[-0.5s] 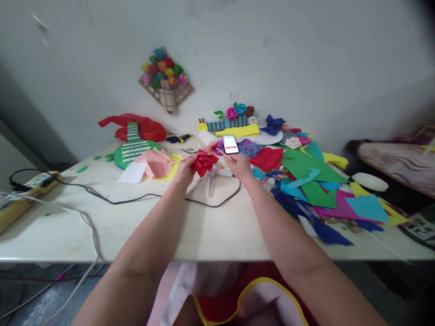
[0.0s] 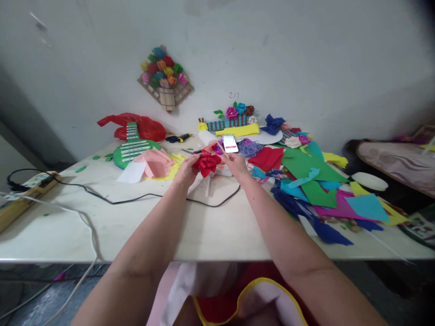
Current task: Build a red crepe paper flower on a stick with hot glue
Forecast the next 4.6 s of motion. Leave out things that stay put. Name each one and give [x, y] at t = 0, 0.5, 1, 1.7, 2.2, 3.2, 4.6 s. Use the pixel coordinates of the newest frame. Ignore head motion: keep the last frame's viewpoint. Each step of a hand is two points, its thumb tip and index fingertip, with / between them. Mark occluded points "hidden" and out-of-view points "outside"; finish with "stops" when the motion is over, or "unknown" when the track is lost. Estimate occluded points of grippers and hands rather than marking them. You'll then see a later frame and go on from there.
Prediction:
red crepe paper flower: [207, 163] [209, 168] [210, 169] [210, 170] [211, 169] [211, 171] [210, 173]
thin wooden stick: [224, 150] [223, 151] [219, 153] [218, 156] [220, 154] [221, 162] [220, 164]
left hand: [200, 155]/[204, 155] [206, 158]/[207, 158] [209, 160]/[208, 159] [210, 162]/[209, 160] stops
right hand: [221, 156]/[220, 160] [218, 158]/[219, 159] [215, 159]/[219, 164] [214, 162]/[215, 163] [218, 160]/[217, 161] [216, 164]/[218, 165] [216, 166]/[219, 170]

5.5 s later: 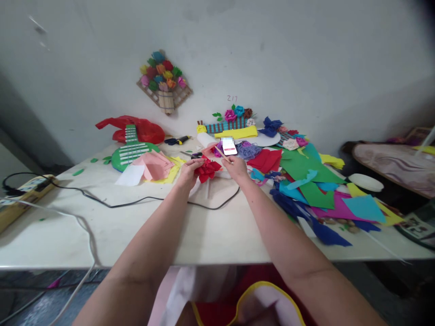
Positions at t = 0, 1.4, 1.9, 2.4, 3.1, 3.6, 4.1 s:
red crepe paper flower: [207, 170] [211, 171] [213, 171] [213, 176] [212, 180] [210, 175] [210, 176]
thin wooden stick: [223, 155] [223, 153] [224, 153] [220, 159] [219, 163] [222, 155] [215, 158]
left hand: [204, 162]/[202, 160] [207, 159]/[207, 166] [209, 163]/[205, 168] [210, 161]/[210, 167] [211, 170]/[207, 172] stops
right hand: [222, 161]/[222, 164] [221, 161]/[223, 164] [221, 160]/[222, 163] [217, 162]/[218, 165] [213, 165]/[215, 169] [218, 158]/[220, 163] [218, 160]/[218, 167]

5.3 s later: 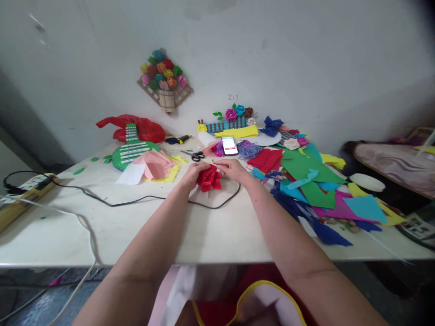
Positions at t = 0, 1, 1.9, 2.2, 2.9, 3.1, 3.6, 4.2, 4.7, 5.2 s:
left hand: [210, 167]/[210, 169] [210, 162]/[207, 168] [205, 155]/[204, 163] [200, 157]/[196, 160] [210, 168]/[211, 170] [211, 169]/[212, 171] [210, 165]/[207, 171] [212, 166]/[209, 171] stops

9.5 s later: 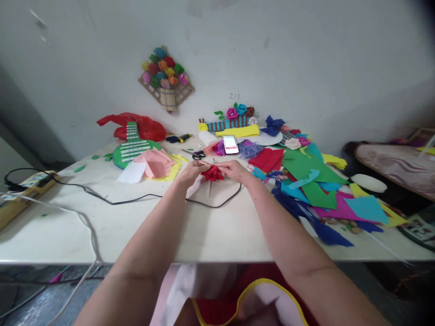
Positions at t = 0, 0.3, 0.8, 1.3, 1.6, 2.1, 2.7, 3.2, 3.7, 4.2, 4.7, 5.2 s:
left hand: [214, 167]/[211, 169] [213, 166]/[211, 169] [213, 162]/[206, 170] [213, 165]/[208, 169] [215, 166]/[211, 169] [209, 158]/[206, 167] [210, 158]/[207, 166] [211, 162]/[207, 166] [214, 164]/[209, 166] [213, 165]/[209, 166] [210, 162]/[209, 164] [210, 161]/[207, 165]

